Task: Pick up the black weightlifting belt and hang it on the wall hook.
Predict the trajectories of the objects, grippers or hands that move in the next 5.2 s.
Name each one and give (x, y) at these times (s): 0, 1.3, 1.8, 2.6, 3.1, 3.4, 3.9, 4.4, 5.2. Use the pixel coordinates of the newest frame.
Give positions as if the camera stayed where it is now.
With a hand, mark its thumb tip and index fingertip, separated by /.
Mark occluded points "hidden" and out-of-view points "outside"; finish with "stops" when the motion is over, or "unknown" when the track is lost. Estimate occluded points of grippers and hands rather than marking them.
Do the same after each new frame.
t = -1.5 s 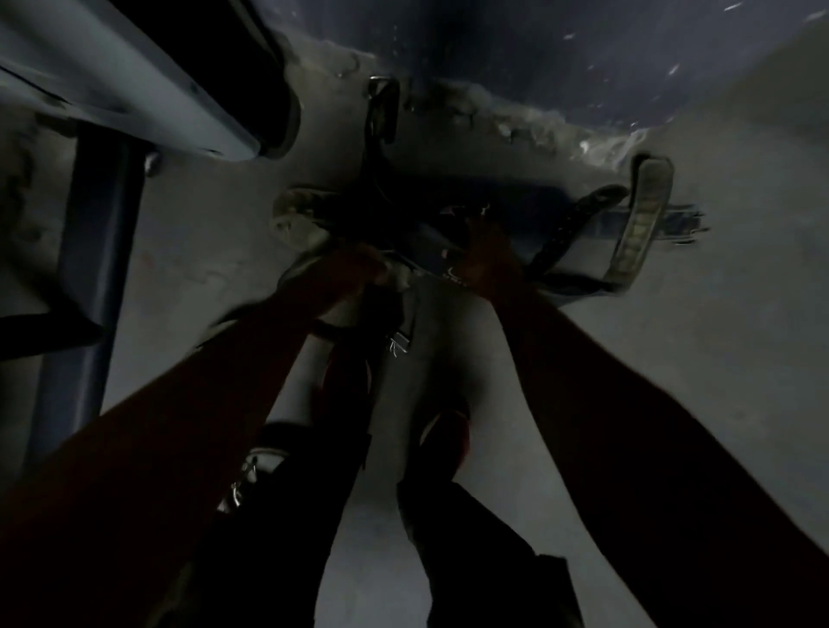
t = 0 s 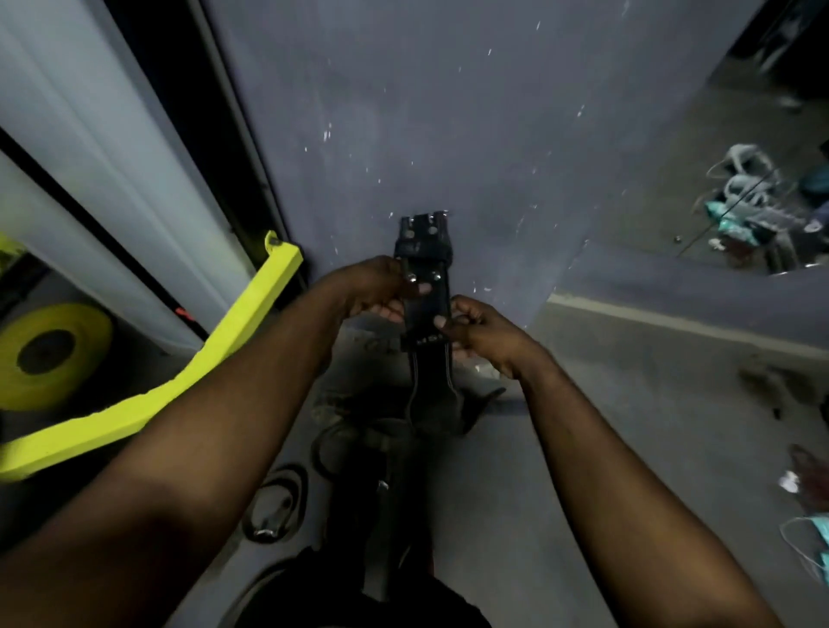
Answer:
black USI leather weightlifting belt: (433, 375) (495, 176) (546, 137) (557, 84) (580, 88) (591, 96) (602, 130) (571, 137) (591, 79)
left hand: (428, 291)/(428, 290) outside outside outside outside outside outside outside (607, 52)/outside
right hand: (436, 320)/(436, 324) outside/(527, 22) outside/(559, 4) (571, 76)/(559, 105) (575, 138)/(575, 141) (570, 172)/(590, 156) outside outside unknown

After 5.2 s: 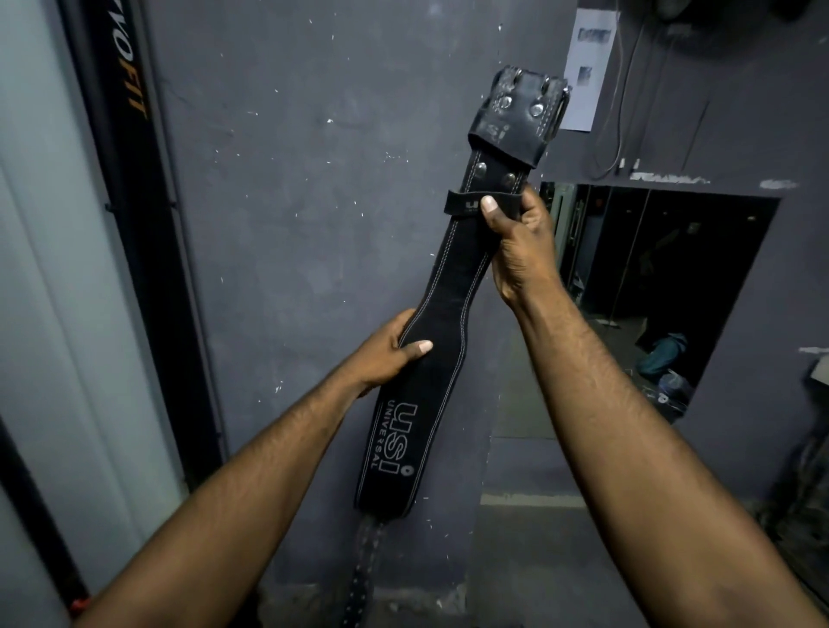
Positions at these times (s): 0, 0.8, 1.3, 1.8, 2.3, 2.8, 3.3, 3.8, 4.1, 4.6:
black USI leather weightlifting belt: (427, 356) (435, 354) (448, 360) (463, 410) (438, 377) (423, 280) (438, 191) (434, 179) (423, 183) (414, 189)
left hand: (433, 344)/(432, 314) (423, 375)/(419, 350) (434, 400)/(426, 376) (472, 178)/(468, 191) (443, 199)/(438, 197) (446, 109)/(431, 95) outside outside outside outside
right hand: (478, 208)/(485, 186) (487, 201)/(494, 178) (496, 210)/(504, 187) (467, 276)/(466, 243) (446, 212)/(460, 205) (448, 137)/(461, 107) outside outside outside outside

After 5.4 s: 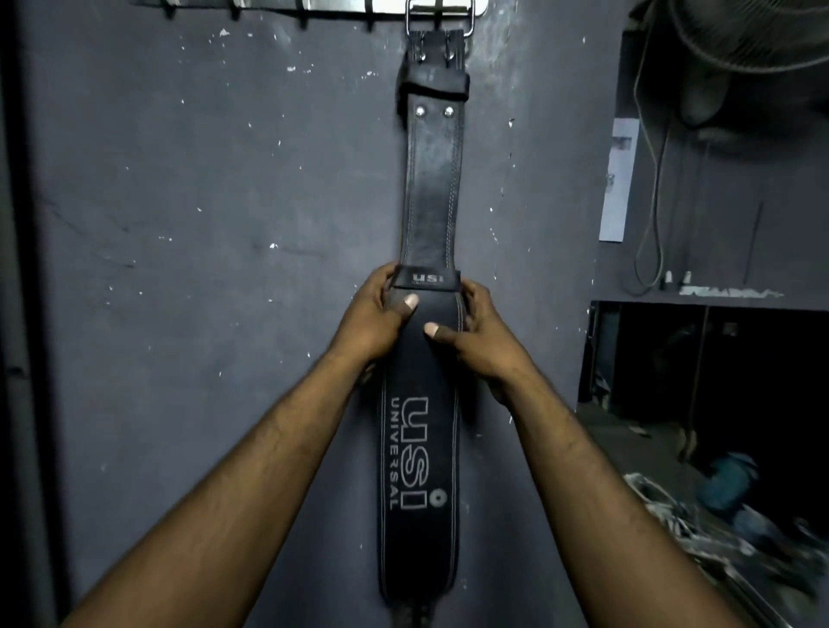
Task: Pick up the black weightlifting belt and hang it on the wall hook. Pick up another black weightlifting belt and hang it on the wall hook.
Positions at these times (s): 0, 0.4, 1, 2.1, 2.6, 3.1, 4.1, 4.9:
black USI leather weightlifting belt: (422, 363) (421, 383) (412, 438) (426, 546) (385, 478) stops
left hand: (411, 303)/(409, 272) (417, 313)/(404, 300) (419, 424)/(398, 401) (410, 510)/(397, 511) outside outside outside outside
right hand: (422, 328)/(448, 286) (430, 329)/(454, 326) (425, 456)/(443, 428) (420, 539)/(440, 532) outside outside outside outside

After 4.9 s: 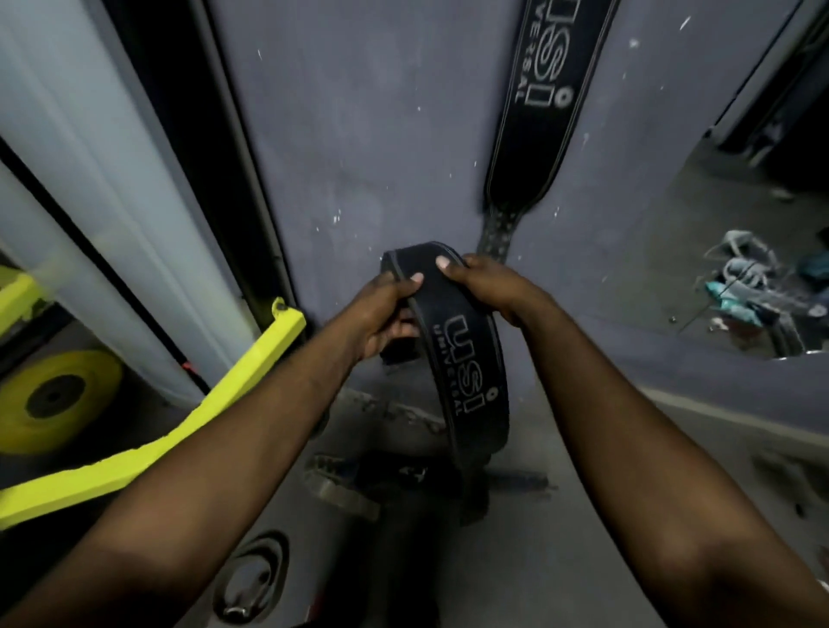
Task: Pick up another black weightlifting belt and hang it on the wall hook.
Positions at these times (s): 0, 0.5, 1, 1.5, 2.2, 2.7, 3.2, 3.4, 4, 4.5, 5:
black USI leather weightlifting belt: (451, 324) (439, 289) (416, 305) (448, 278) (482, 215) (489, 197) (479, 194) (476, 202) (472, 189) (463, 187) (461, 191)
left hand: (420, 277)/(426, 277) (441, 197)/(456, 207) (414, 119)/(429, 120) (476, 92)/(482, 56) outside outside outside outside outside outside outside
right hand: (437, 264)/(435, 285) (464, 145)/(446, 205) (433, 201)/(440, 215) (499, 51)/(500, 4) (500, 55)/(495, 73) (488, 85)/(487, 84) (496, 133)/(501, 124) (483, 152)/(489, 153) (482, 184)/(488, 170) (466, 218)/(466, 203) outside

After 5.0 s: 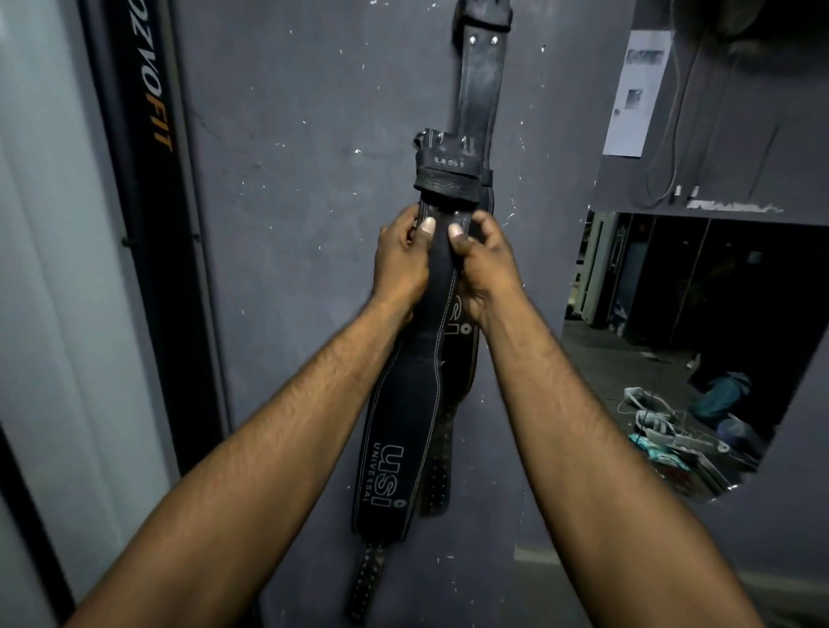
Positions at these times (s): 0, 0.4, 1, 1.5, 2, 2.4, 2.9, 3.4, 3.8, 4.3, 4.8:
black USI leather weightlifting belt: (408, 395) (413, 396) (419, 404) (427, 404) (453, 429) (481, 457) (432, 410) (400, 287) (422, 217) (417, 225) (407, 242)
left hand: (431, 220)/(436, 212) (413, 331)/(421, 315) (427, 369)/(430, 337) (424, 402)/(429, 367) (439, 230)/(456, 253) (480, 217)/(469, 212) (451, 201)/(427, 160) (430, 91)/(400, 42) outside (423, 8)/outside (409, 188)/(412, 172)
right hand: (447, 235)/(452, 215) (448, 216)/(457, 199) (472, 223)/(486, 204) (475, 228)/(490, 209) (482, 252)/(491, 233) (509, 251)/(502, 238) (460, 181)/(475, 172) (442, 70)/(445, 68) outside (424, 23)/outside (415, 180)/(421, 176)

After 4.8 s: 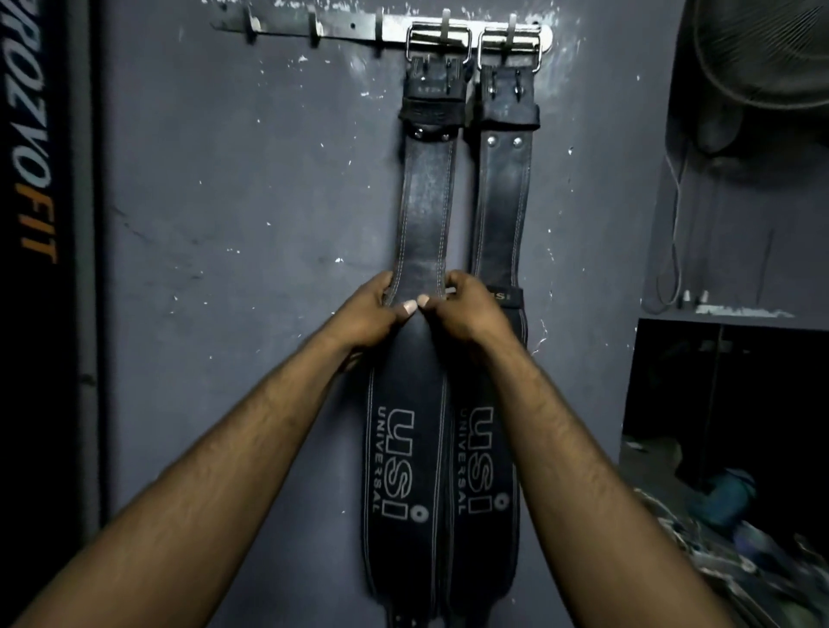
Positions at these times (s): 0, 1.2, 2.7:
black USI leather weightlifting belt: (408, 382) (420, 384) (426, 387)
left hand: (412, 310)/(415, 288) (414, 405)/(396, 382) (405, 560)/(395, 579)
right hand: (420, 299)/(426, 293) (426, 416)/(447, 406) (422, 582)/(434, 582)

